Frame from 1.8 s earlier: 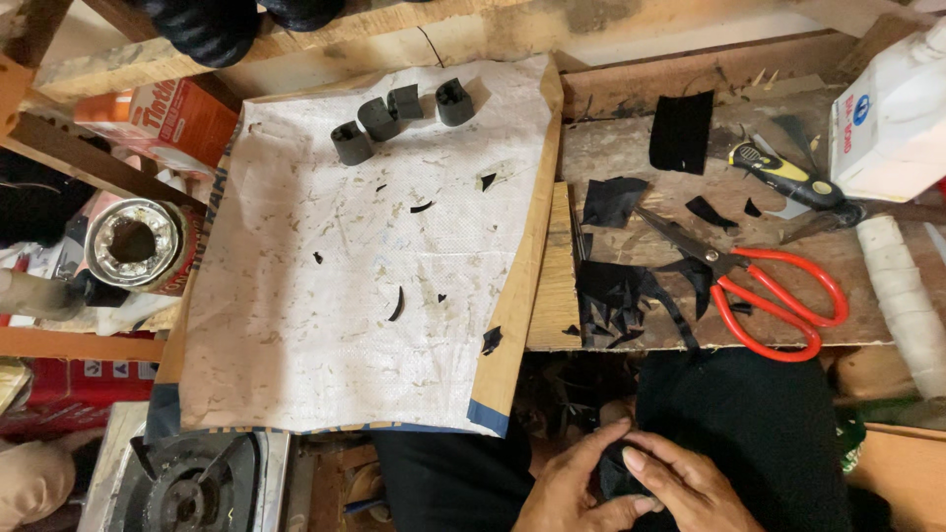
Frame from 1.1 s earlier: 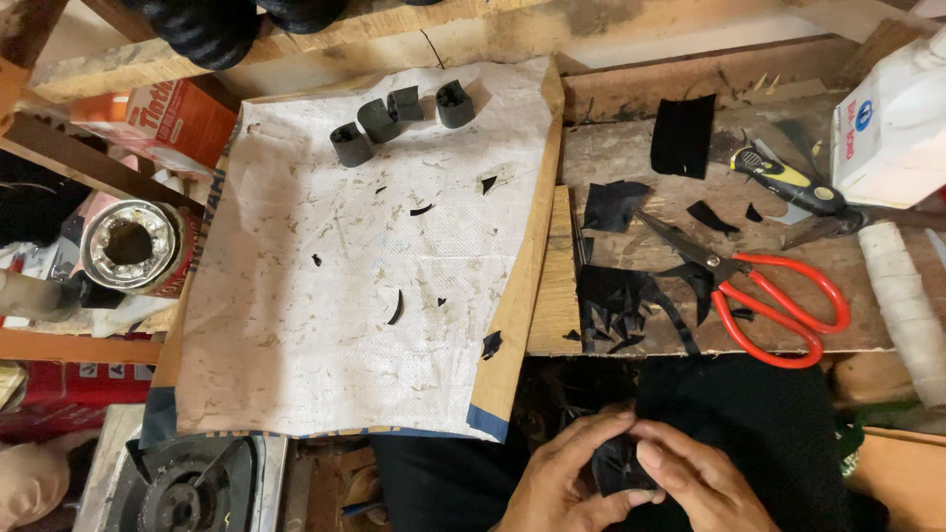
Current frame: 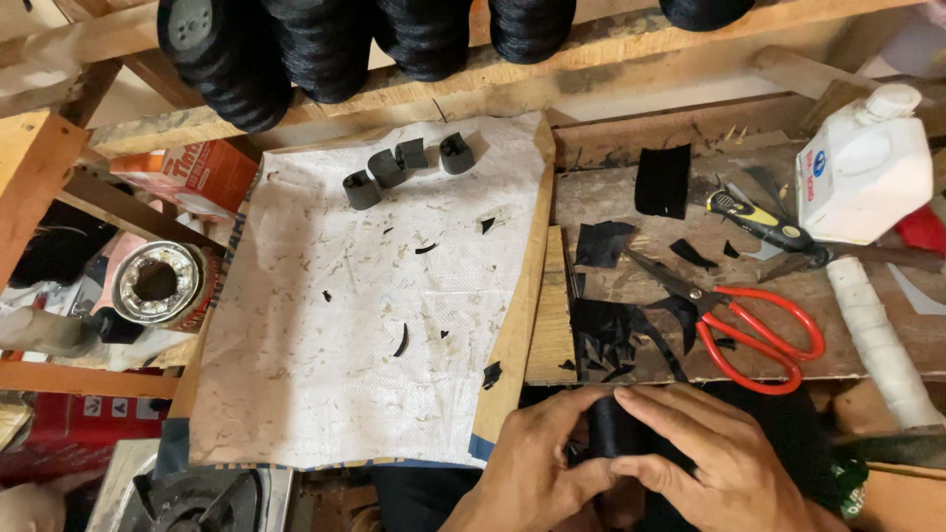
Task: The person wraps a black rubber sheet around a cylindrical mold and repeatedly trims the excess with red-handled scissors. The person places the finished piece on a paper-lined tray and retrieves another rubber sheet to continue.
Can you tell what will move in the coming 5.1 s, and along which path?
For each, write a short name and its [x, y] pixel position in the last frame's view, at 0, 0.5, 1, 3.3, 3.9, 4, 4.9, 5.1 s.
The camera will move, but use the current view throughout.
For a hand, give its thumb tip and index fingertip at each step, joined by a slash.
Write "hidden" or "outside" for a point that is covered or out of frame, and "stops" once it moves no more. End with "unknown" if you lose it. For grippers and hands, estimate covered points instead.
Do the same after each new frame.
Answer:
black fabric-wrapped heel block: [612, 429] [656, 280] [650, 297] [647, 263] [642, 271] [640, 270] [662, 272] [661, 273]
left hand: [626, 470]/[607, 387] [565, 307]/[544, 251] [534, 294]/[527, 270] unknown
right hand: [623, 467]/[626, 389] [665, 313]/[672, 260] [660, 323]/[665, 272] [643, 276]/[654, 231] [648, 296]/[659, 252] [647, 293]/[657, 249] [671, 257]/[671, 240] [671, 264]/[676, 243]

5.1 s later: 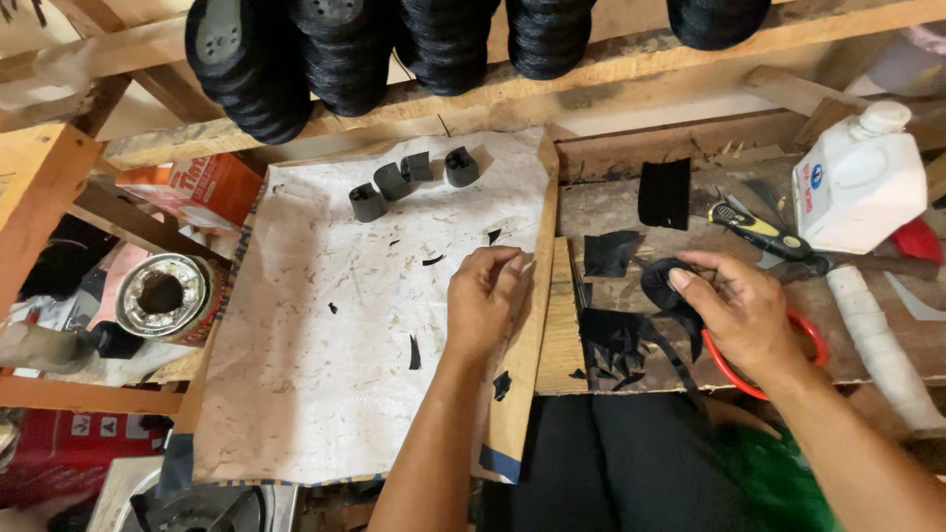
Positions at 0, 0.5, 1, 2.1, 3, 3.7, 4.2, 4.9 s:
black fabric-wrapped heel block: [664, 284] [711, 413] outside hidden hidden hidden hidden hidden
large black fabric sheet: hidden hidden outside outside hidden hidden outside [687, 305]
left hand: [516, 259]/[517, 254] [511, 264]/[518, 261] [608, 282]/[606, 275] outside outside [586, 162]/[569, 164] [640, 394]/[654, 378] [500, 338]/[519, 315]
right hand: [673, 275]/[677, 255] [730, 438]/[741, 392] outside outside unknown

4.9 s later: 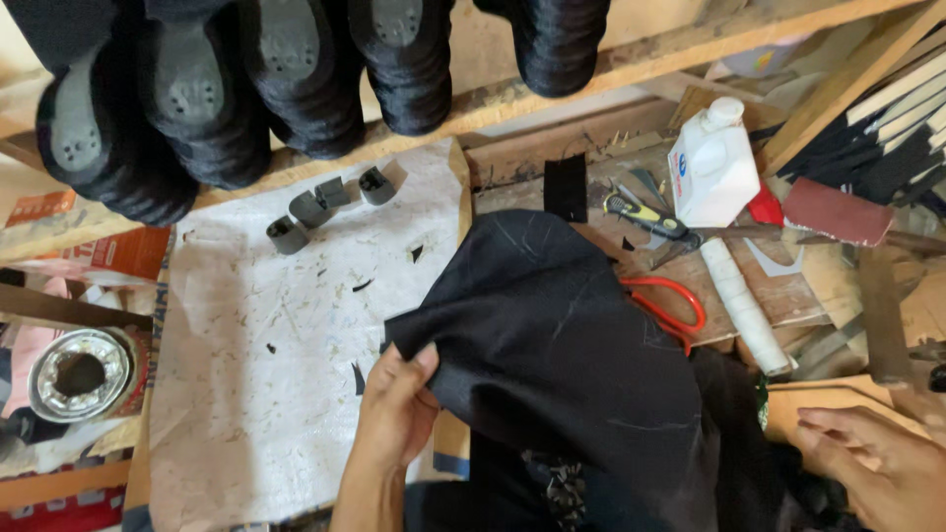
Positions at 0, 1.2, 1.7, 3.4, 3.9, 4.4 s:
large black fabric sheet: [569, 347] [628, 326] [606, 288] hidden [591, 302] [595, 305]
red-handled scissors: [662, 303] hidden hidden [660, 358] hidden hidden
left hand: [440, 357]/[455, 329] [343, 191]/[351, 173] [434, 241]/[448, 215] [556, 299]/[580, 278] [555, 478]/[559, 439] [562, 478]/[576, 439]
right hand: [790, 420]/[789, 402] [879, 200]/[888, 214] [841, 183]/[839, 231] [657, 347]/[668, 320] unknown

